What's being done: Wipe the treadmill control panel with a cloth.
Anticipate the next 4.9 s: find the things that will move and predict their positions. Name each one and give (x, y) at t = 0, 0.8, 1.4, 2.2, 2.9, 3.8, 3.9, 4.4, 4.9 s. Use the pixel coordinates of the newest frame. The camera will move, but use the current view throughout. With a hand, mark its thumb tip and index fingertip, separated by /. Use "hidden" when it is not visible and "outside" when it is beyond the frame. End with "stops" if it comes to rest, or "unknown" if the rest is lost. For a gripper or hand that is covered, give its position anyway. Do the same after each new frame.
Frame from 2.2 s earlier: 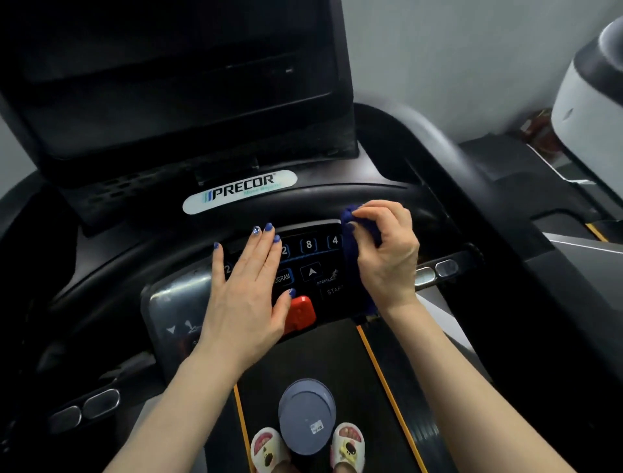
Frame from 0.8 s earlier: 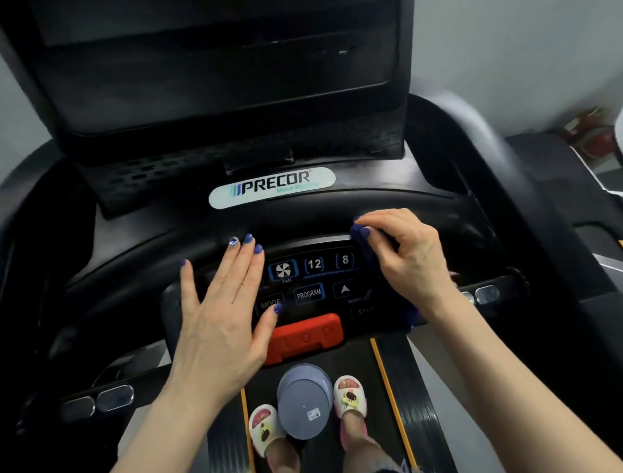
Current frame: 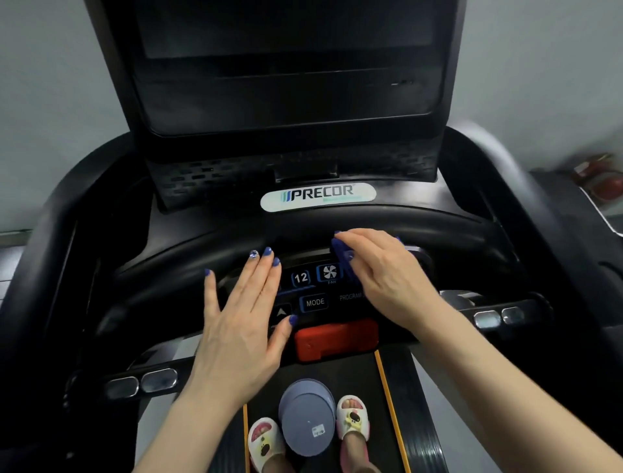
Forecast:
dark blue cloth: (344, 260) (279, 270) (221, 297) (190, 353) (130, 333) (114, 328) (121, 331) (153, 344) (137, 335)
left hand: (291, 315)/(275, 259) (243, 355)/(226, 302) (223, 407)/(214, 353) (87, 418)/(68, 366) (45, 409)/(28, 362) (72, 409)/(68, 368) (72, 407)/(68, 367) (60, 406)/(63, 368) (64, 402)/(61, 367)
right hand: (352, 253)/(340, 236) (287, 267)/(274, 246) (224, 294)/(212, 279) (191, 342)/(156, 340) (125, 309)/(101, 306) (112, 335)/(81, 296) (122, 338)/(75, 298) (129, 324)/(101, 320) (143, 321)/(103, 300)

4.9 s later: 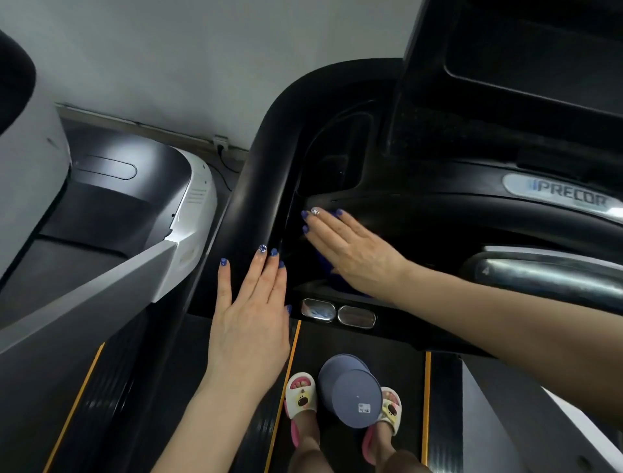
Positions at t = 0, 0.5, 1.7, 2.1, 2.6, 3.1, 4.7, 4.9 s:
dark blue cloth: (327, 265) (351, 262) (385, 329) (377, 330) (319, 315) (299, 321) (443, 230) (468, 229)
left hand: (285, 303)/(273, 268) (292, 310)/(283, 266) (313, 339)/(312, 296) (301, 342)/(294, 302) (286, 343)/(279, 300) (248, 359)/(262, 304) (366, 287)/(382, 234) (379, 276)/(390, 228)
right hand: (334, 254)/(307, 220) (353, 247)/(340, 198) (407, 345)/(395, 301) (400, 335)/(393, 293) (344, 324)/(334, 284) (322, 332)/(299, 294) (454, 222)/(419, 218) (475, 221)/(442, 219)

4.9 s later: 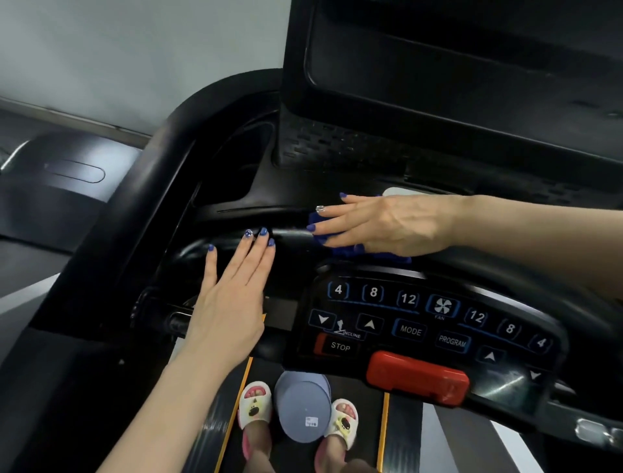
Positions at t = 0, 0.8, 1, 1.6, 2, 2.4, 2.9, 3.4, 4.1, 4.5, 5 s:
dark blue cloth: (341, 244) (389, 240) (410, 241) (494, 260) (519, 274) (524, 277) (556, 309) (584, 327) outside (548, 407) (543, 400)
left hand: (253, 290)/(267, 240) (296, 272)/(301, 228) (314, 267)/(317, 223) (435, 282)/(422, 237) (503, 301)/(483, 252) (536, 311)/(515, 261) (554, 322)/(534, 268) (581, 338)/(564, 285) (567, 392)/(572, 346) (553, 394)/(570, 349) (557, 393)/(572, 349)
right hand: (350, 236)/(313, 233) (418, 257)/(377, 244) (444, 260)/(395, 250) (535, 285)/(472, 269) (546, 317)/(522, 279) (531, 316)/(537, 273) (550, 335)/(582, 287) (579, 355)/outside outside (540, 448)/(568, 402) (547, 420)/(559, 396)

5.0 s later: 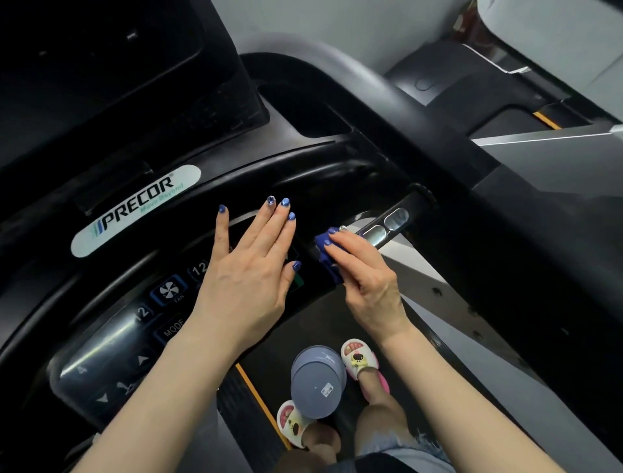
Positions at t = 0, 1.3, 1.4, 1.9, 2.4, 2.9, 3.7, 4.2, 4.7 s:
dark blue cloth: (328, 254) (375, 234) (388, 223) (381, 235) (396, 219) (407, 223) (421, 270) (450, 173) (436, 149)
left hand: (293, 258)/(287, 215) (317, 256)/(305, 221) (320, 254)/(308, 222) (345, 263)/(334, 239) (350, 266)/(339, 244) (360, 265)/(348, 244) (365, 273)/(371, 228) (366, 200)/(362, 175) (381, 142)/(398, 101)
right hand: (343, 261)/(331, 242) (390, 248)/(382, 223) (401, 236)/(394, 210) (394, 251)/(385, 223) (407, 232)/(402, 207) (423, 238)/(415, 210) (436, 265)/(436, 239) (470, 162)/(464, 143) (431, 171)/(418, 147)

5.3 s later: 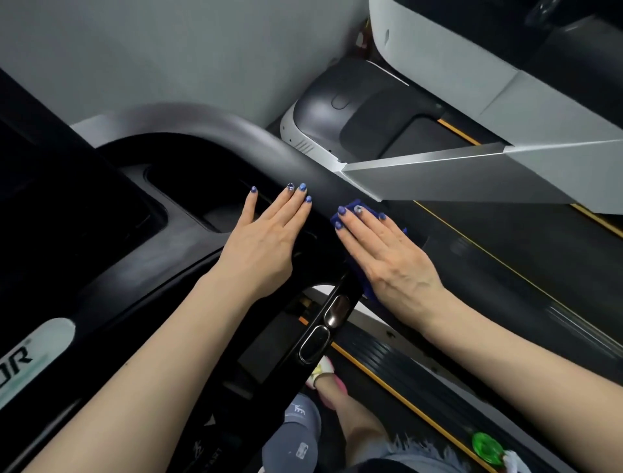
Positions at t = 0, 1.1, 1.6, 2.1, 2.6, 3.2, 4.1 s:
dark blue cloth: (358, 229) (338, 233) (298, 216) (289, 208) (273, 191) (266, 181) (242, 167)
left hand: (285, 233)/(309, 185) (265, 230)/(286, 175) (197, 231)/(205, 174) (187, 225)/(170, 189) (175, 234)/(163, 205) (168, 234)/(161, 205) (166, 207)/(160, 179)
right hand: (367, 245)/(346, 217) (333, 232)/(350, 183) (293, 205)/(310, 155) (289, 208)/(296, 156) (272, 191)/(256, 159) (279, 202)/(253, 192) (232, 154)/(235, 110)

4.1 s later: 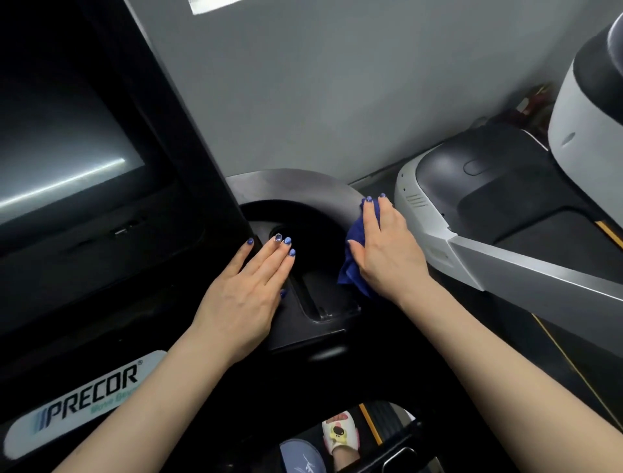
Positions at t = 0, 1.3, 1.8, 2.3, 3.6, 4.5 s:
dark blue cloth: (356, 254) (281, 190) (276, 192) (287, 203) outside outside
left hand: (278, 283)/(283, 249) (243, 296)/(262, 264) (243, 295)/(262, 264) (157, 345)/(184, 290) outside outside
right hand: (353, 240)/(372, 199) (294, 215)/(285, 178) (285, 206)/(275, 177) (301, 216)/(282, 195) outside outside

